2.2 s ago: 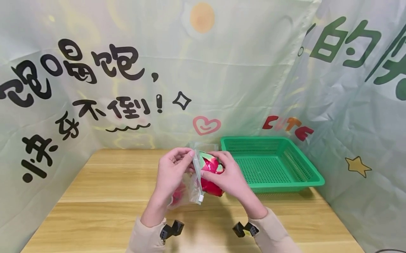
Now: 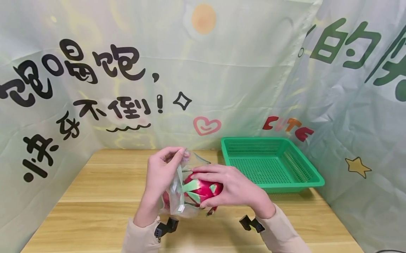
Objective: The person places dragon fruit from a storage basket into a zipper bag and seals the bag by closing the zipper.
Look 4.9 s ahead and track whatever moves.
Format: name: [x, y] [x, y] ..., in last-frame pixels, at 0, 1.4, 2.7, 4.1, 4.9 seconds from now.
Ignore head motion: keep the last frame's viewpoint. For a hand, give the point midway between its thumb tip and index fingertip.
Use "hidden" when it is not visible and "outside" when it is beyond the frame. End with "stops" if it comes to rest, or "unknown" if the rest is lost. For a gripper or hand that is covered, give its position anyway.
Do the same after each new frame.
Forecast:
pink dragon fruit with green leaves: [200, 189] [207, 175] [187, 183] [194, 178] [195, 177]
clear plastic zipper bag: [181, 186] [189, 183] [188, 177] [196, 161] [196, 161]
left hand: [189, 152] [206, 159] [182, 145] [170, 136] [166, 153]
right hand: [199, 193] [211, 155] [219, 166] [232, 150] [232, 148]

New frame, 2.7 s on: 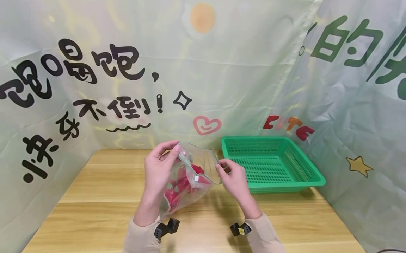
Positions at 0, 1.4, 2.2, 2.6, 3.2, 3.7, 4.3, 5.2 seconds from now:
pink dragon fruit with green leaves: [187, 183] [194, 178] [195, 177] [189, 177] [191, 180] stops
clear plastic zipper bag: [188, 177] [196, 161] [196, 161] [193, 167] [193, 172] stops
left hand: [182, 145] [170, 136] [166, 153] [166, 142] [175, 144] stops
right hand: [219, 165] [233, 150] [232, 147] [227, 146] [207, 140] [181, 141] [180, 144] [185, 144]

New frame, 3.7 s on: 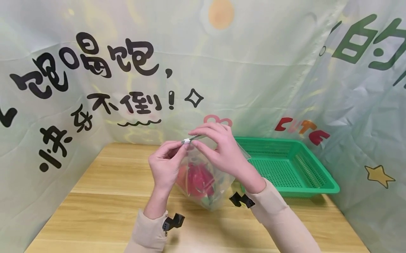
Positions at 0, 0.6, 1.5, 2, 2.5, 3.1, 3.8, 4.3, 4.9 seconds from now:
left hand: [189, 145] [190, 145] [189, 145] [191, 145] [191, 146] [190, 145] [188, 145] [184, 144] [180, 143]
right hand: [194, 140] [192, 143] [198, 143] [202, 144] [205, 145] [209, 145] [216, 145] [220, 145] [225, 145]

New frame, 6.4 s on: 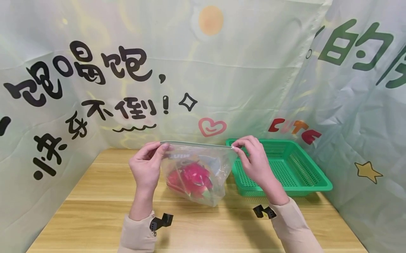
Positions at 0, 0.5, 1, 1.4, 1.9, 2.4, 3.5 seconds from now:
pink dragon fruit with green leaves: [195, 179] [195, 179] [195, 180] [191, 180] [173, 184] [167, 184] [169, 181]
clear plastic zipper bag: [197, 171] [197, 172] [198, 172] [195, 174] [176, 180] [169, 183] [173, 183]
left hand: [169, 145] [168, 145] [167, 144] [159, 143] [147, 133] [147, 133] [154, 166]
right hand: [237, 148] [245, 150] [253, 150] [247, 161] [207, 185] [179, 158] [187, 155]

